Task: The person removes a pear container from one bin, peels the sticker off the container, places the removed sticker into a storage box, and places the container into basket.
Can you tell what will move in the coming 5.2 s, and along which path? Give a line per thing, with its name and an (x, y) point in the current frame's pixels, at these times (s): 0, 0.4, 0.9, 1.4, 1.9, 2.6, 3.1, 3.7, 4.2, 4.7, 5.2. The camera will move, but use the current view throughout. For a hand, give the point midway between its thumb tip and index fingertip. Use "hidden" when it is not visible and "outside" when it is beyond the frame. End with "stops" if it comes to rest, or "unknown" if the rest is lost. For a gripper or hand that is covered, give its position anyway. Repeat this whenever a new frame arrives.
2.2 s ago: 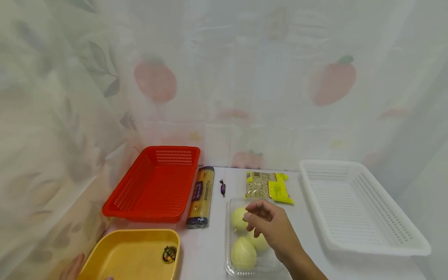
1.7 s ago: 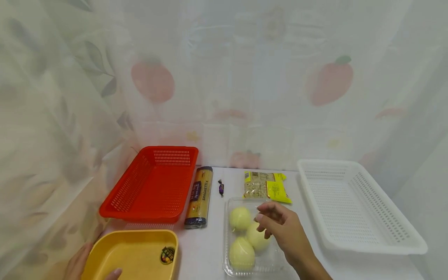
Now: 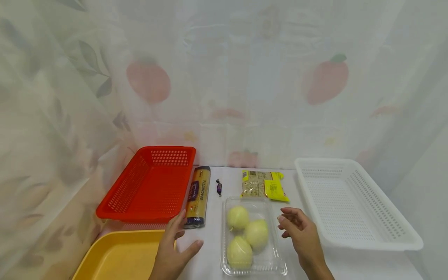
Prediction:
clear plastic container of pears: (250, 236) (250, 236) (250, 236) (250, 236) (250, 236) (250, 235) (250, 234) (250, 233) (252, 230) (250, 219) (242, 207)
left hand: (190, 225) (204, 227) (216, 226) (221, 225) (222, 226) (223, 229) (223, 229) (224, 229) (225, 226) (222, 214) (214, 201)
right hand: (276, 215) (274, 216) (271, 218) (270, 218) (268, 221) (265, 227) (264, 227) (264, 226) (264, 222) (263, 212) (256, 201)

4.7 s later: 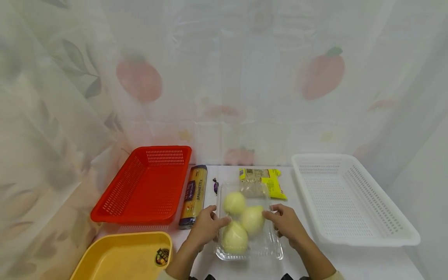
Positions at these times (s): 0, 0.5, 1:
clear plastic container of pears: (246, 220) (237, 207) hidden
left hand: (218, 214) (210, 202) unknown
right hand: (260, 211) (253, 200) unknown

